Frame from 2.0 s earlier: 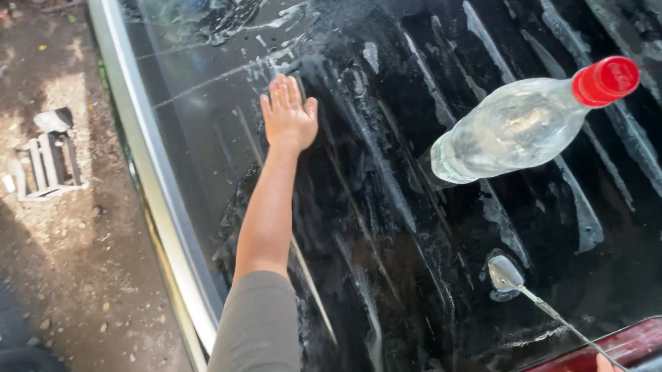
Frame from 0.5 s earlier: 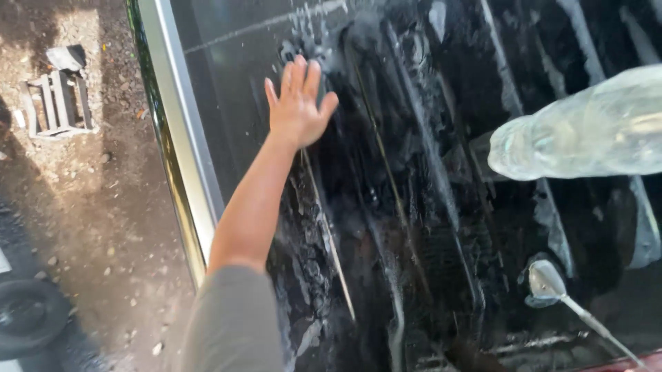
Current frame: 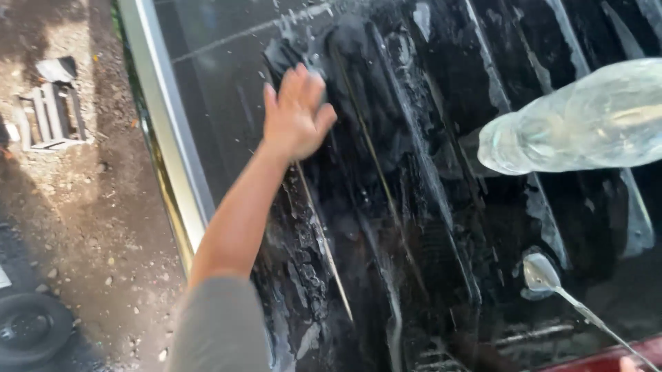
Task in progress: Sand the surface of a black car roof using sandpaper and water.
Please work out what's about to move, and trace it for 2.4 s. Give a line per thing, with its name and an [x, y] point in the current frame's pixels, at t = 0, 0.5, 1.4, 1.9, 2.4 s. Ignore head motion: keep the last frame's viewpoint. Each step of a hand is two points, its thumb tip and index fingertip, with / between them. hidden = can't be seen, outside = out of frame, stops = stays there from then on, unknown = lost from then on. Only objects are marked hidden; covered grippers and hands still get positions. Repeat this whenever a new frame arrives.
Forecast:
small dark gray piece of sandpaper: [307, 85] [350, 165] [345, 198] [368, 232] [330, 112]
left hand: [332, 117]/[318, 81] [369, 188]/[358, 149] [369, 227]/[358, 183] [388, 259]/[377, 216] [359, 133]/[337, 101]

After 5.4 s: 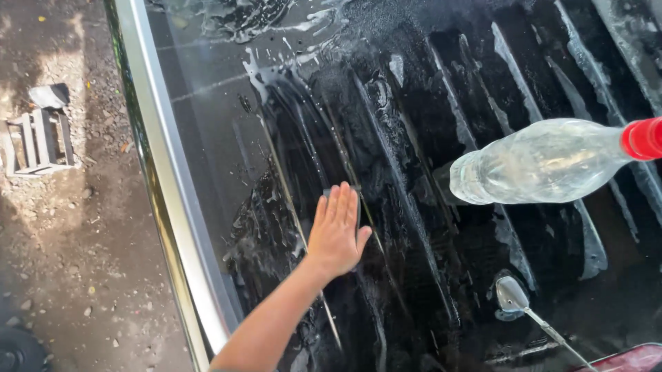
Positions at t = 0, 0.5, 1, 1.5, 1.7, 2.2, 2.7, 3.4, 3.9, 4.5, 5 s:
small dark gray piece of sandpaper: [340, 204] [339, 180] [326, 185] [364, 339] [367, 327] [360, 319] [386, 303] [314, 173] [309, 115] [286, 91] [326, 164]
left hand: [366, 226]/[349, 188] [363, 215]/[352, 176] [348, 209]/[333, 175] [388, 369]/[377, 325] [388, 354]/[378, 311] [364, 345]/[363, 313] outside/[328, 359] [323, 363]/[305, 319] [328, 363]/[304, 314] [322, 272]/[281, 222] [323, 284]/[291, 233]

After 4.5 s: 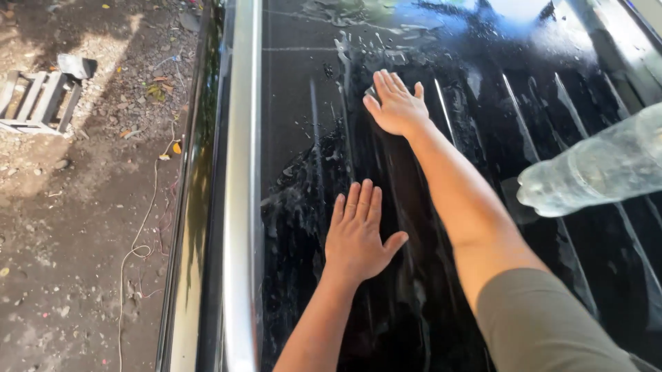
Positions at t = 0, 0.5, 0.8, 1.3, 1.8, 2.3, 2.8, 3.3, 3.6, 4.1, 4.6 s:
small dark gray piece of sandpaper: [380, 93] [407, 151] [395, 115] [375, 56] [371, 46] [369, 62] [385, 53] [400, 82] [390, 142] [377, 112] [374, 108]
left hand: [405, 232]/[374, 185] [402, 245]/[379, 196] [404, 245]/[384, 196] [406, 238]/[383, 190] [406, 235]/[388, 193] [404, 232]/[391, 197] [400, 217]/[386, 194] [398, 216]/[386, 197] [397, 210]/[385, 195] [360, 195]/[359, 178] [355, 187]/[355, 176]
right hand: [367, 99]/[378, 74] [397, 165]/[403, 131] [398, 69]/[422, 49] [356, 68]/[370, 41] [352, 66]/[364, 37] [359, 73]/[367, 43] [373, 64]/[385, 41] [386, 91]/[400, 62] [385, 158]/[386, 125] [367, 128]/[377, 95] [363, 128]/[379, 112]

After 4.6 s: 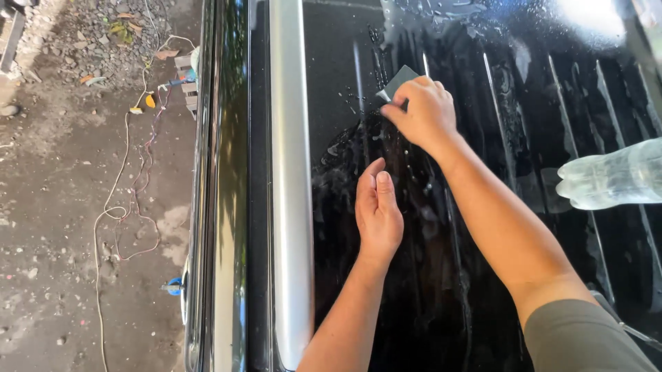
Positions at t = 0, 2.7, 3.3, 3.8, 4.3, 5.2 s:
small dark gray piece of sandpaper: [400, 86] hidden hidden hidden hidden [312, 300]
clear plastic bottle with red cap: [623, 177] hidden outside outside outside [598, 314]
left hand: [383, 175]/[379, 161] [348, 197]/[328, 165] [329, 211]/[306, 180] [334, 206]/[317, 174] [324, 198]/[307, 167] [330, 310]/[317, 268]

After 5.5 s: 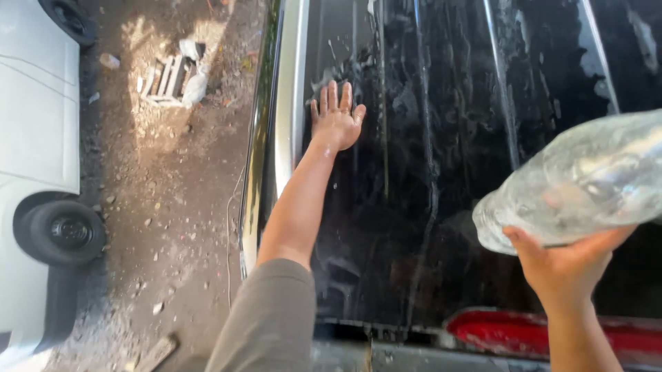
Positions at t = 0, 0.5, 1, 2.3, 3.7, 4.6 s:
small dark gray piece of sandpaper: hidden hidden hidden [313, 216] [324, 253] [321, 212]
clear plastic bottle with red cap: [584, 181] [571, 184] [574, 180] [556, 182] [544, 184] [494, 215]
left hand: [364, 112]/[348, 87] [373, 142]/[358, 114] [379, 191]/[373, 157] [333, 249]/[316, 216] [343, 265]/[327, 232] [352, 239]/[331, 207]
right hand: [506, 231]/[639, 202] [493, 231]/[593, 186] [503, 233]/[601, 192] [517, 219]/[544, 198] [517, 209]/[538, 195] [537, 220]/[499, 202]

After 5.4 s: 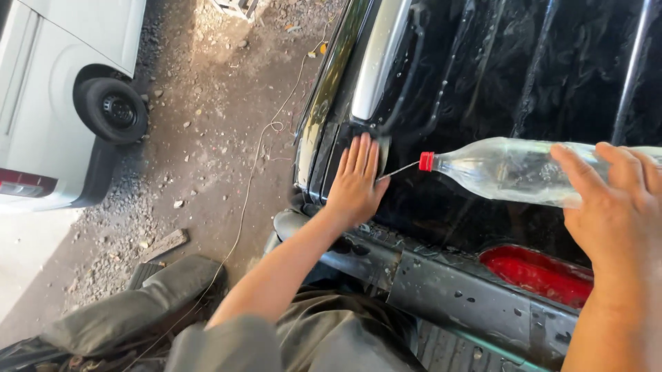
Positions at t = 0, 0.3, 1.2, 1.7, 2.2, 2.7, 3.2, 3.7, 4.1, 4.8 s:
small dark gray piece of sandpaper: [370, 154] [385, 194] [363, 153] [351, 188] [377, 199] [400, 156] [401, 139] [430, 116] [430, 4] [416, 65]
clear plastic bottle with red cap: [543, 174] [540, 172] [645, 144] [645, 168] outside outside outside outside outside outside
left hand: [384, 186]/[368, 150] [369, 214]/[377, 179] [375, 178]/[360, 143] [367, 209]/[352, 166] [387, 220]/[393, 176] [410, 178]/[414, 137] [414, 164]/[414, 120] [439, 138]/[440, 98] [457, 38]/[447, 3] [431, 87]/[423, 43]
right hand: [584, 196]/[563, 163] [570, 192]/[568, 157] [569, 194]/outside [603, 191]/outside [608, 182]/outside [598, 184]/outside [600, 175]/outside [610, 185]/outside [623, 182]/outside [603, 177]/outside

